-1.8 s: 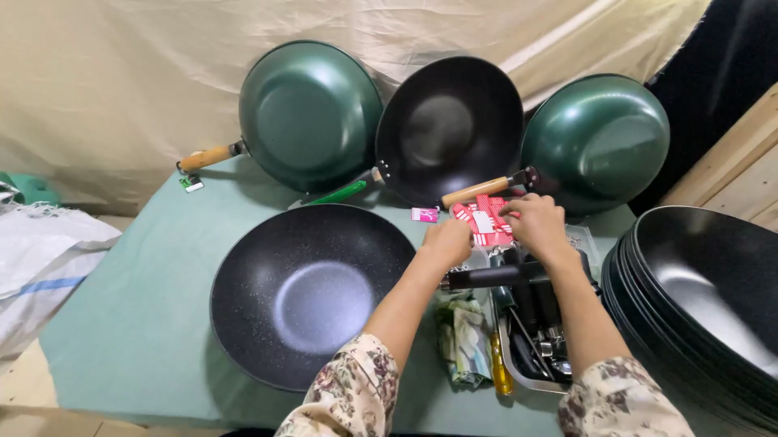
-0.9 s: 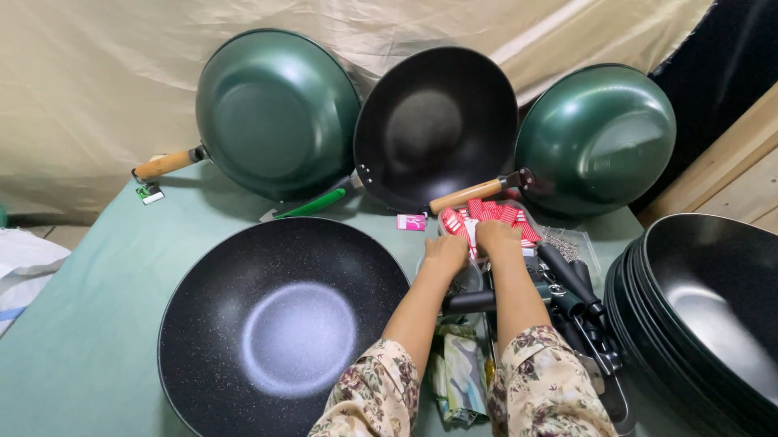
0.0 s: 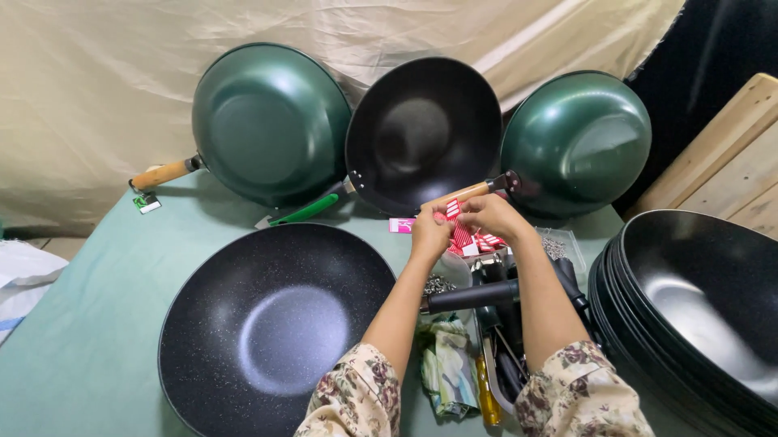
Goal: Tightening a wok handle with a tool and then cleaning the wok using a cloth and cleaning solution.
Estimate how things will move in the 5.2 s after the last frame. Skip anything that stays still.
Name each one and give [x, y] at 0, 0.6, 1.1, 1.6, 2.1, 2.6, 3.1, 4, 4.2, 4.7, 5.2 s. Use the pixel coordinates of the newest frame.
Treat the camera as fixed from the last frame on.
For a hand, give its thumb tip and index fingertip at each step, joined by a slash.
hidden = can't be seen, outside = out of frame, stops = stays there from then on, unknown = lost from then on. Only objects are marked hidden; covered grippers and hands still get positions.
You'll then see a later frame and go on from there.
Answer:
red and white striped tag: [452, 211] [513, 228] [504, 231] [493, 235] [480, 242] [456, 231] [492, 234] [495, 234] [482, 243] [442, 318] [480, 363]
small metal ring: hidden hidden hidden hidden hidden hidden hidden [522, 214] [514, 237] [521, 282] [524, 346]
left hand: [449, 224]/[444, 211] [503, 234]/[518, 225] [496, 236]/[510, 225] [486, 240]/[500, 227] [469, 247]/[484, 233] [445, 235]/[463, 222] [481, 239]/[499, 228] [487, 235]/[502, 219] [471, 247]/[485, 229] [434, 324]/[447, 303] [470, 366]/[481, 343]
right hand: [459, 220]/[457, 215] [544, 249]/[546, 246] [562, 244]/[559, 244] [547, 203]/[548, 207] [541, 214]/[545, 217] [477, 255]/[476, 252] [551, 248]/[555, 248] [528, 210]/[526, 211] [518, 231]/[515, 233] [530, 274]/[527, 274] [539, 338]/[532, 336]

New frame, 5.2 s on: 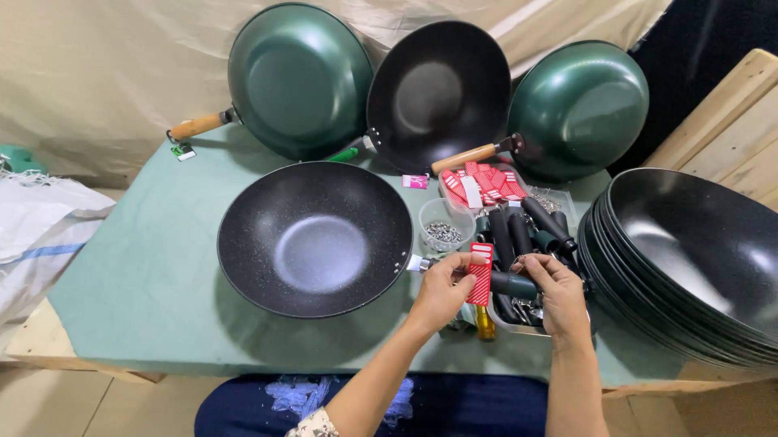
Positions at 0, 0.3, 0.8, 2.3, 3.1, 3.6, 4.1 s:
red and white striped tag: [480, 273] [479, 275] [467, 273] [523, 190] [515, 189] [516, 187] [501, 194]
small metal ring: [518, 265] [535, 258] [485, 281] hidden hidden hidden hidden
left hand: [472, 276]/[482, 258] [473, 278]/[483, 259] [463, 284]/[477, 274] [517, 199]/[527, 198] [510, 197]/[520, 199] [510, 196]/[520, 196] [498, 199]/[507, 193]
right hand: [530, 257]/[525, 257] [546, 255]/[542, 253] [506, 275]/[493, 275] [563, 196]/[558, 197] [562, 195]/[564, 197] [569, 178]/[562, 172] [545, 179]/[543, 166]

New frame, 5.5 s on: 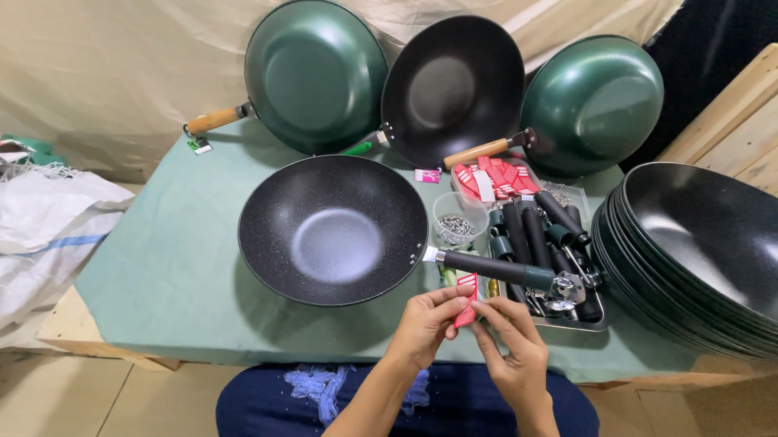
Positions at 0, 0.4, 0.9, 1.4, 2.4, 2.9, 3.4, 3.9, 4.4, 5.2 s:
red and white striped tag: [466, 300] [475, 296] [463, 309] [457, 299] [466, 272] [466, 276] [472, 286] [475, 310] [473, 291] [479, 305]
left hand: [468, 301]/[474, 293] [456, 279]/[470, 280] [456, 290]/[456, 289] [451, 291]/[450, 293] [457, 271]/[461, 267] [458, 269]/[461, 263] [472, 284]/[471, 275] [474, 292]/[474, 298] [476, 294]/[480, 283] [474, 294]/[487, 291]
right hand: [475, 324]/[476, 304] [488, 292]/[486, 289] [494, 278]/[487, 266] [466, 285]/[460, 272] [462, 283]/[463, 282] [477, 279]/[480, 276] [488, 281]/[490, 276] [483, 295]/[481, 287] [484, 289]/[489, 286] [492, 294]/[494, 291]

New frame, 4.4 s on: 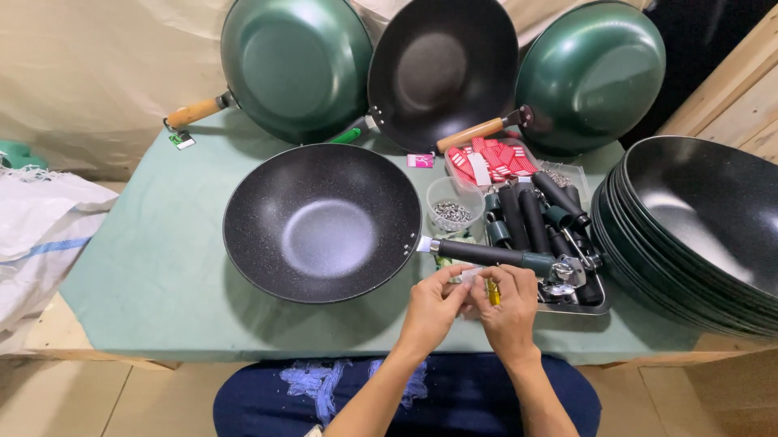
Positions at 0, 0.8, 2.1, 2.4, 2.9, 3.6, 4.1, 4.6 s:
red and white striped tag: [468, 279] [474, 293] hidden hidden [550, 287] [538, 297] [549, 286] hidden
left hand: [471, 283]/[475, 271] [469, 283]/[483, 279] [496, 290]/[491, 284] [524, 293]/[522, 288] [536, 268]/[539, 266] [539, 270]/[544, 264] [558, 281]/[553, 283] [562, 285]/[559, 281]
right hand: [479, 277]/[485, 274] [487, 282]/[490, 279] [504, 288]/[497, 282] [534, 290]/[527, 288] [569, 282]/[578, 274] [564, 271]/[597, 258] [572, 272]/[593, 263] [561, 272]/[567, 266]

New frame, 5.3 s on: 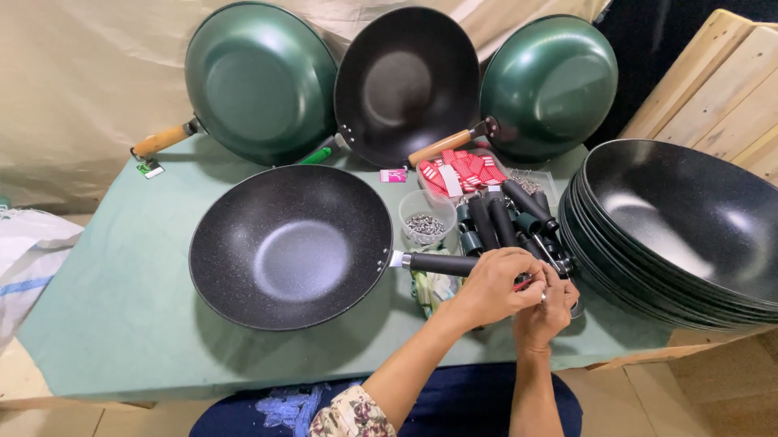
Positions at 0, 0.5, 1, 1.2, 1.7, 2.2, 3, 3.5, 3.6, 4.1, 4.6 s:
left hand: [544, 284]/[539, 282] [531, 284]/[527, 278] [527, 279]/[525, 282] [525, 278]/[524, 283] [522, 285]/[520, 284] [528, 287]/[525, 283] [524, 288]/[523, 288] [520, 290]/[520, 286] stops
right hand: [543, 276]/[543, 267] [538, 276]/[539, 274] [533, 298]/[532, 294] [531, 302]/[530, 293] [539, 288]/[537, 292] [535, 292]/[528, 291] [545, 286]/[538, 286] [537, 287]/[530, 282] [536, 287]/[532, 282] [534, 290]/[541, 279] [531, 292]/[533, 285]

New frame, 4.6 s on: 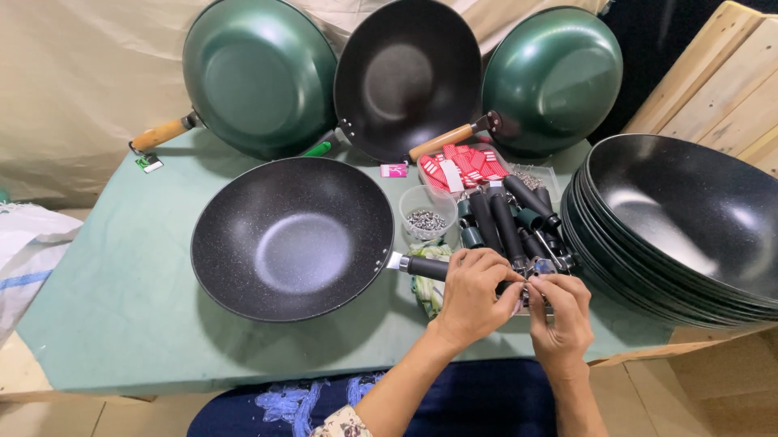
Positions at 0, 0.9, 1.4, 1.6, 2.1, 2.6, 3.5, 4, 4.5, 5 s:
red and white striped tag: [517, 307] [508, 316] [502, 317] [499, 317] [494, 318] [495, 322] [495, 322] [495, 322] hidden hidden
green and white patterned cloth: [427, 289] [427, 289] [427, 289] [427, 289] [427, 289] [427, 289] [418, 282] [468, 337] [427, 261] [436, 262]
left hand: [518, 286]/[517, 282] [517, 285]/[515, 287] [522, 279]/[518, 282] [518, 277]/[516, 282] [513, 277]/[511, 277] [434, 274]/[437, 270] [396, 290]/[402, 288] [378, 289]/[382, 284] [367, 292]/[364, 287] [369, 290]/[364, 286]
right hand: [532, 287]/[534, 280] [529, 284]/[529, 287] [529, 285]/[543, 278] [529, 287]/[538, 278] [536, 283]/[536, 271] [516, 303]/[508, 301] [424, 294]/[424, 285] [488, 356]/[496, 344] [436, 279]/[427, 247] [459, 279]/[441, 258]

